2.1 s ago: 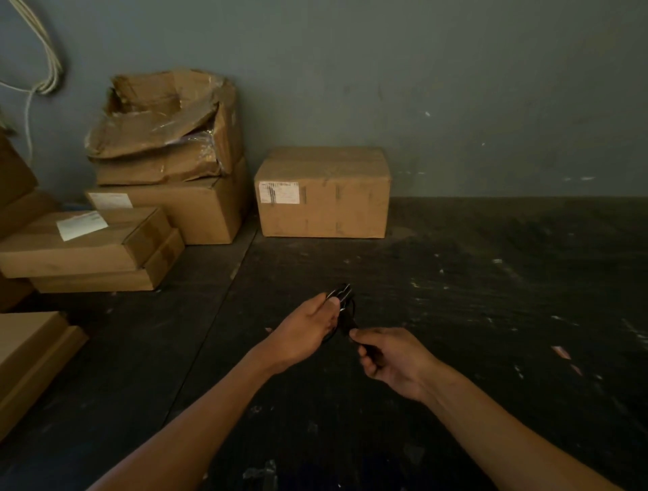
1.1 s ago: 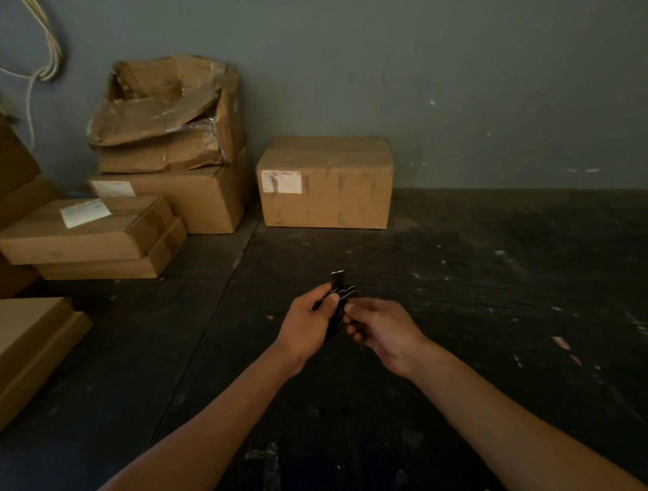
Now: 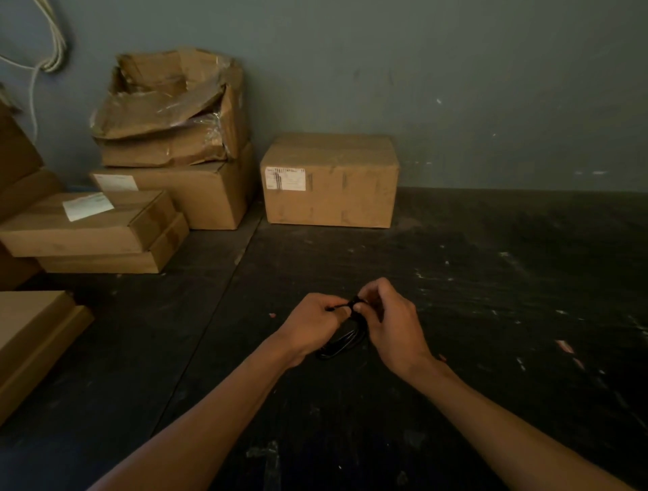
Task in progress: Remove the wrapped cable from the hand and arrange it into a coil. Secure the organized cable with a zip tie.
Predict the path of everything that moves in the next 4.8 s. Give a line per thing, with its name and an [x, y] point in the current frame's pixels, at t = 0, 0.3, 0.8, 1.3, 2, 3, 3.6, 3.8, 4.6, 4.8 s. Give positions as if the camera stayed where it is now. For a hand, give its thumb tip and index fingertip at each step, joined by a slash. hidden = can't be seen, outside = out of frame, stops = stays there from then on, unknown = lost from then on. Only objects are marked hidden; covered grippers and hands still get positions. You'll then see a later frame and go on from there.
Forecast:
coiled black cable: [343, 330] [350, 319] [356, 291] [341, 305] [373, 328] [387, 345] [382, 345] [379, 346] [356, 345] [355, 349]
small black tie: hidden hidden hidden hidden hidden hidden [514, 427] [502, 418] hidden hidden
left hand: [347, 305]/[363, 309] [353, 308]/[354, 291] [362, 312]/[357, 301] [318, 283]/[329, 291] [362, 294]/[372, 305] [381, 310]/[389, 324] [373, 317]/[387, 327] [371, 316]/[385, 328] [354, 304]/[360, 319] [352, 310]/[360, 325]
right hand: [356, 305]/[357, 297] [379, 292]/[375, 285] [393, 296]/[393, 288] [360, 336]/[358, 327] [406, 368]/[400, 360] [418, 374]/[405, 375] [506, 435]/[517, 419] [505, 432]/[498, 406] [364, 315]/[357, 304] [361, 316]/[358, 315]

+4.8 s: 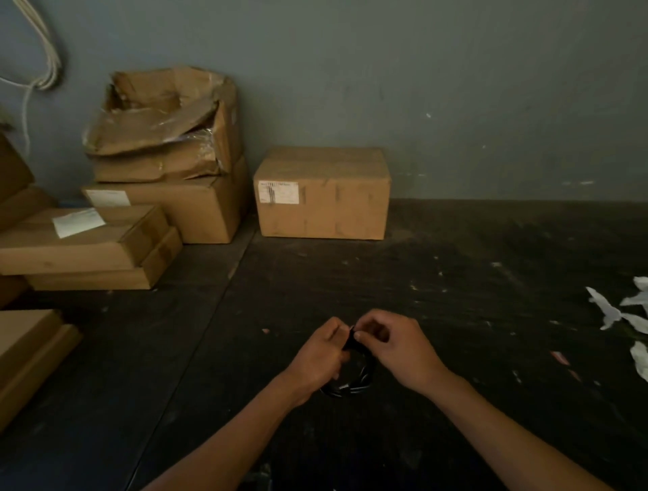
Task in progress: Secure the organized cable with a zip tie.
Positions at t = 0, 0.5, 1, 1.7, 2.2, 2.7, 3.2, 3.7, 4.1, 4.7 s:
coiled black cable: [348, 366] [330, 348] [324, 334] [332, 331] [331, 337] [323, 335] [330, 317] [320, 295] [333, 275] [354, 284]
left hand: [345, 325]/[353, 341] [319, 308]/[328, 318] [312, 309]/[320, 315] [316, 312]/[320, 312] [323, 322]/[315, 313] [320, 323]/[331, 333] [328, 302]/[341, 312] [328, 270]/[341, 282] [342, 254]/[355, 248] [336, 286]/[335, 272]
right hand: [354, 332]/[350, 331] [352, 339]/[348, 340] [336, 338]/[335, 325] [325, 335]/[321, 336] [334, 338]/[323, 330] [337, 331]/[335, 321] [340, 302]/[332, 292] [341, 267]/[342, 268] [360, 247]/[358, 250] [386, 265]/[382, 258]

